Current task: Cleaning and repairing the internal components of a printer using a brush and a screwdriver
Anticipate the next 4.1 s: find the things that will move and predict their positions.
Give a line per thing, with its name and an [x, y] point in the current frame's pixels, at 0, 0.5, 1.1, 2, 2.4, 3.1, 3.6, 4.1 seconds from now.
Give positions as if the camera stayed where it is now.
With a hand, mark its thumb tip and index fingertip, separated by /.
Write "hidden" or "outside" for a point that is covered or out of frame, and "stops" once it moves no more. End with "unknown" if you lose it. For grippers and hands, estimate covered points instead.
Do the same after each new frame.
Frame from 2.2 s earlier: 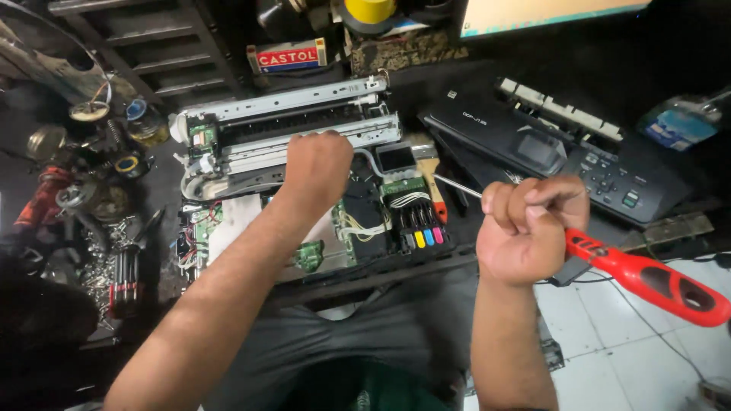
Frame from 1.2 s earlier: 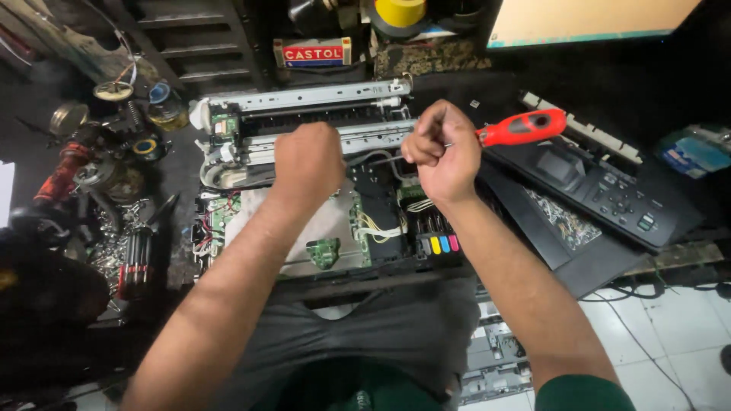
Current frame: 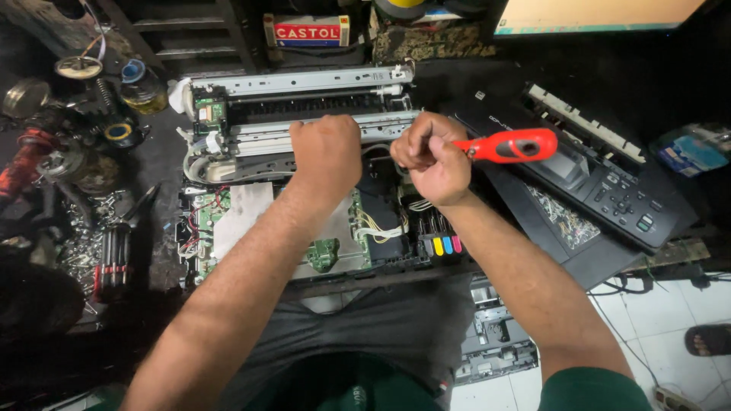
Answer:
red-handled screwdriver: [482, 148] [504, 136] [544, 154] [711, 162] [483, 195] [487, 193] [489, 192] [460, 200]
black multi-bit screwdriver: [113, 259] [113, 259] [113, 259] [113, 259] [113, 259] [113, 259] [113, 259] [124, 197]
left hand: [341, 142]/[351, 144] [351, 150]/[355, 148] [359, 167]/[352, 157] [320, 203]/[316, 202] [274, 345]/[276, 332] [191, 325]/[193, 315] [152, 204]/[144, 201] [125, 207]/[129, 215]
right hand: [431, 139]/[413, 154] [454, 127]/[437, 142] [499, 140]/[471, 147] [607, 167]/[601, 166] [493, 223]/[482, 228] unknown

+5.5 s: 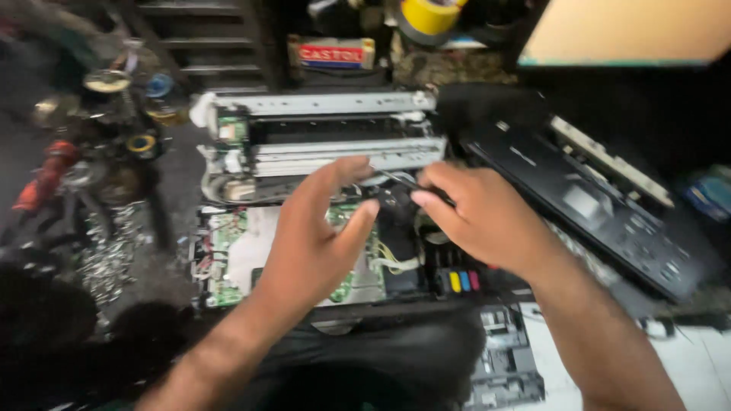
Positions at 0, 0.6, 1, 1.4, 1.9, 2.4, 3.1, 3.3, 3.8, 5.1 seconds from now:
black multi-bit screwdriver: [434, 194] [404, 201] [410, 193] [407, 194] [411, 202] [507, 213] [529, 225] [552, 242] [186, 349] [86, 291]
left hand: [370, 200]/[368, 168] [369, 226]/[363, 201] [406, 239]/[371, 198] [406, 231]/[371, 203] [401, 234]/[375, 204] [357, 195]/[362, 204] [380, 183]/[384, 185] [372, 193]/[370, 201] outside [180, 390]/[190, 361]
right hand: [420, 198]/[433, 199] [413, 210]/[426, 207] [427, 199]/[428, 198] [418, 203]/[424, 197] [422, 210]/[433, 208] [489, 207]/[492, 210] [517, 221]/[526, 220] [535, 235]/[539, 239] [193, 303]/[164, 224] [495, 288]/[505, 269]

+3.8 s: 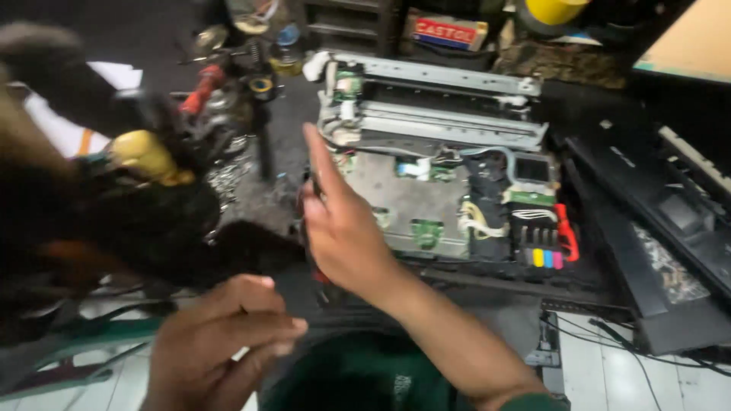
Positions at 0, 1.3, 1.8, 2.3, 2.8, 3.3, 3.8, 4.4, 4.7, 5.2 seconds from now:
red-handled screwdriver: [563, 223] [563, 223] [563, 223] [563, 223] [563, 223] [561, 208] [570, 209] [723, 238] outside outside
black multi-bit screwdriver: [314, 245] [227, 191] [243, 169] [264, 167] [258, 170] stops
left hand: [291, 341]/[305, 326] [290, 289]/[298, 268] [256, 182]/[252, 175] [264, 179]/[270, 170] [368, 185]/[370, 162] [441, 167]/[451, 156] [450, 169]/[461, 177] [456, 166]/[470, 165] [488, 193]/[499, 162] [484, 201]/[502, 175]
right hand: [318, 212]/[311, 136] [574, 261]/[586, 245] [651, 260]/[654, 248] unknown

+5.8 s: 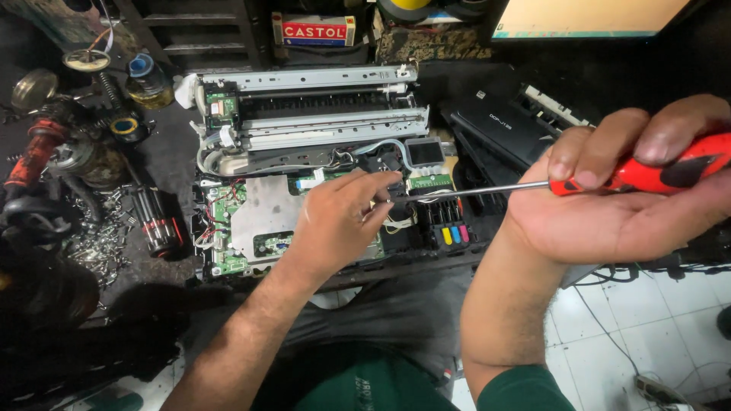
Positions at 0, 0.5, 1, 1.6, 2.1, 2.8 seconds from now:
red-handled screwdriver: [594, 183] [557, 153] [521, 107] [454, 91] [426, 89] [407, 86]
left hand: [390, 203]/[397, 175] [380, 189]/[387, 170] [364, 188]/[367, 168] [352, 198]/[365, 141] stops
right hand: outside/[658, 151] [670, 172]/[564, 120] [602, 78]/[573, 37] [502, 55]/[490, 17] [460, 49]/[447, 21] [428, 48]/[411, 47]

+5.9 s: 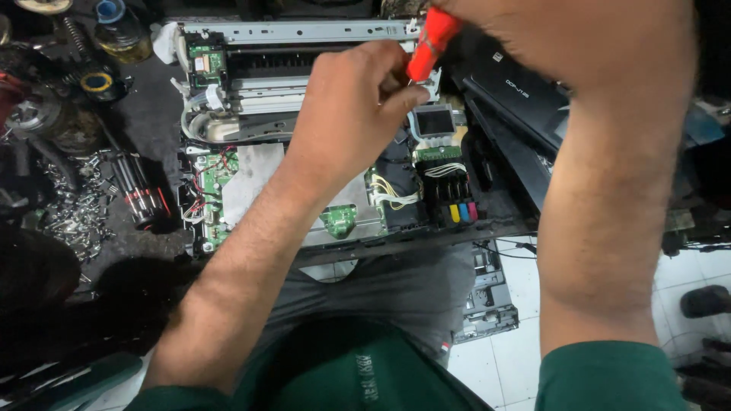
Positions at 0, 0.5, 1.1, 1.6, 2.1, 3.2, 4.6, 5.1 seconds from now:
red-handled screwdriver: [426, 55] [536, 146] [612, 209] [605, 206] [637, 194] [625, 236] [587, 214] [552, 209]
small metal screw: hidden hidden hidden hidden hidden [253, 232] [397, 210] [391, 215]
left hand: [425, 95]/[403, 88] [406, 115]/[401, 100] [366, 177]/[357, 155] [371, 179]/[366, 149] [369, 110]/[375, 128] [299, 220]/[303, 207] [386, 210]/[400, 180] [391, 212]/[408, 188]

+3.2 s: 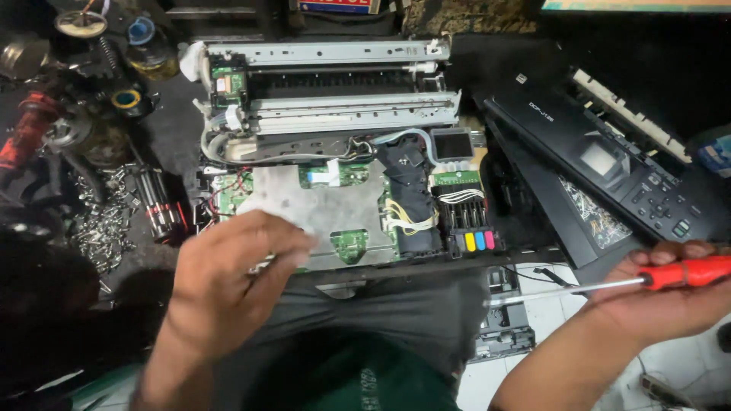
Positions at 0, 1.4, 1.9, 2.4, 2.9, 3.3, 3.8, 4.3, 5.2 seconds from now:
red-handled screwdriver: [657, 277] [614, 271] [575, 267] [583, 260] [532, 261] [500, 245] [459, 239] [464, 209] [456, 229]
small metal screw: [262, 265] [410, 239] [403, 247] [392, 260] [376, 279] [359, 281] [346, 284] [359, 277] [359, 280]
left hand: [309, 253]/[313, 241] [399, 237]/[414, 209] [404, 238]/[422, 216] [404, 259]/[418, 219] [371, 273]/[384, 287] [365, 258]/[394, 296] [365, 259]/[392, 293] [364, 258]/[389, 271] [358, 258]/[395, 256]
right hand: outside/[715, 254] outside/[723, 253] outside/[650, 250] outside/[660, 240] [672, 292]/[588, 227] [619, 257]/[547, 208] [538, 237]/[513, 190] [430, 184]/[485, 140] [448, 229]/[493, 181]

